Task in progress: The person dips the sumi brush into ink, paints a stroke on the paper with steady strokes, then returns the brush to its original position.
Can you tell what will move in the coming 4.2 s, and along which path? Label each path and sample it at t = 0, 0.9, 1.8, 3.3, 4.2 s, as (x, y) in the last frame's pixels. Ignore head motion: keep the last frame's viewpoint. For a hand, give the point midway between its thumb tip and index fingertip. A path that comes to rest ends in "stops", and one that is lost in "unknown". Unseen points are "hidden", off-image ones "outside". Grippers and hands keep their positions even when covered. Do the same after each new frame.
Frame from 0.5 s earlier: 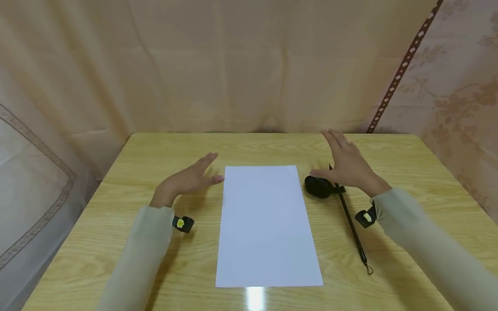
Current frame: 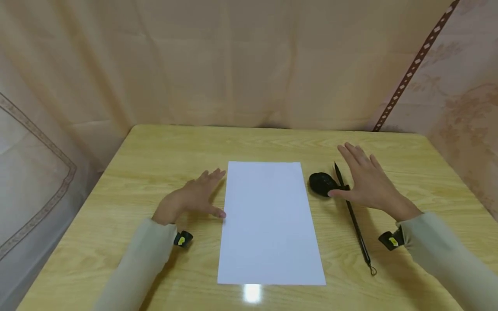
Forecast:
black sumi brush: (352, 216) (352, 216) (350, 215) (376, 181) (370, 148)
left hand: (226, 192) (233, 218) (233, 217) unknown
right hand: (334, 168) (349, 199) (350, 213) (364, 168) (359, 151)

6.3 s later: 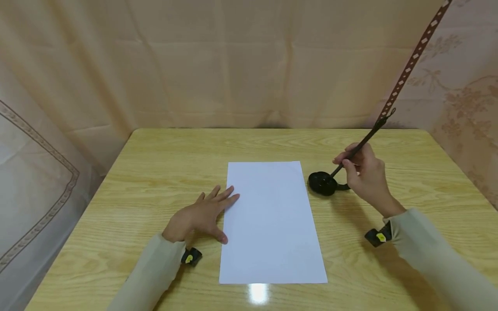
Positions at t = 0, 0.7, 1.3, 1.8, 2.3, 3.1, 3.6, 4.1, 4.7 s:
black sumi brush: (357, 149) (360, 145) (359, 148) (366, 148) (367, 149) (367, 146) (368, 147) (371, 149) (373, 147)
right hand: (344, 153) (348, 151) (349, 152) (357, 150) (357, 149) (356, 148) (359, 150) (358, 149) (363, 151)

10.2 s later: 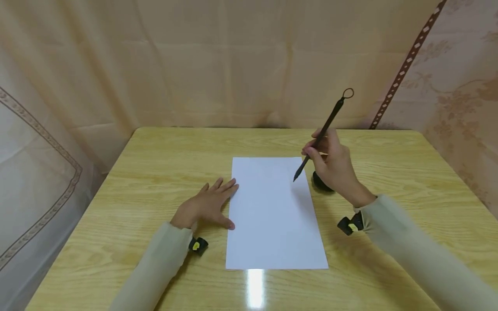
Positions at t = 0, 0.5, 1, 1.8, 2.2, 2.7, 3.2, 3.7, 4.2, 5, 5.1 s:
black sumi brush: (319, 139) (304, 140) (290, 138) (272, 143) (272, 144) (270, 145) (270, 146) (272, 148) stops
left hand: (237, 205) (239, 203) (243, 197) (243, 197) unknown
right hand: (310, 143) (295, 144) (281, 144) (264, 147) (264, 148) (263, 149) (262, 151) (264, 153) stops

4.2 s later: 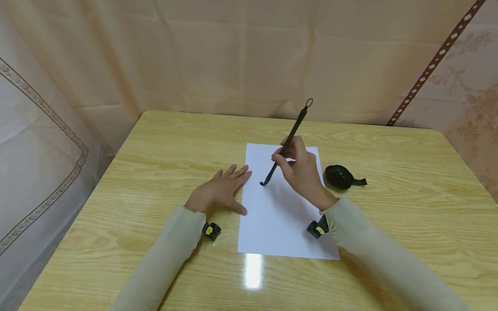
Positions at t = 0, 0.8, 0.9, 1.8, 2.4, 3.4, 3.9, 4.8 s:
black sumi brush: (286, 145) (286, 147) (286, 147) (293, 148) (300, 148) (313, 148) (317, 149) (327, 150)
right hand: (278, 150) (278, 151) (279, 152) (285, 153) (291, 153) (304, 154) (308, 154) (318, 156)

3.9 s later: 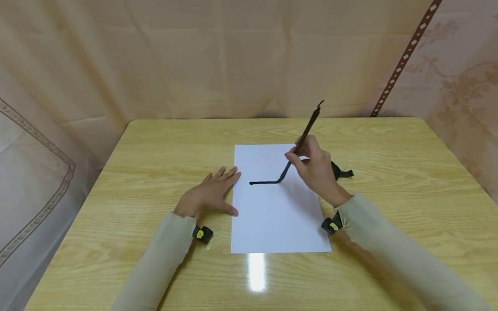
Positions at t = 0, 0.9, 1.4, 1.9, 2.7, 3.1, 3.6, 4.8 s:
black sumi brush: (300, 144) (310, 144) (313, 144) (316, 144) (319, 144) (315, 144) (313, 142) (310, 139)
right hand: (292, 150) (302, 151) (305, 150) (308, 150) (311, 149) (308, 148) (305, 147) (301, 144)

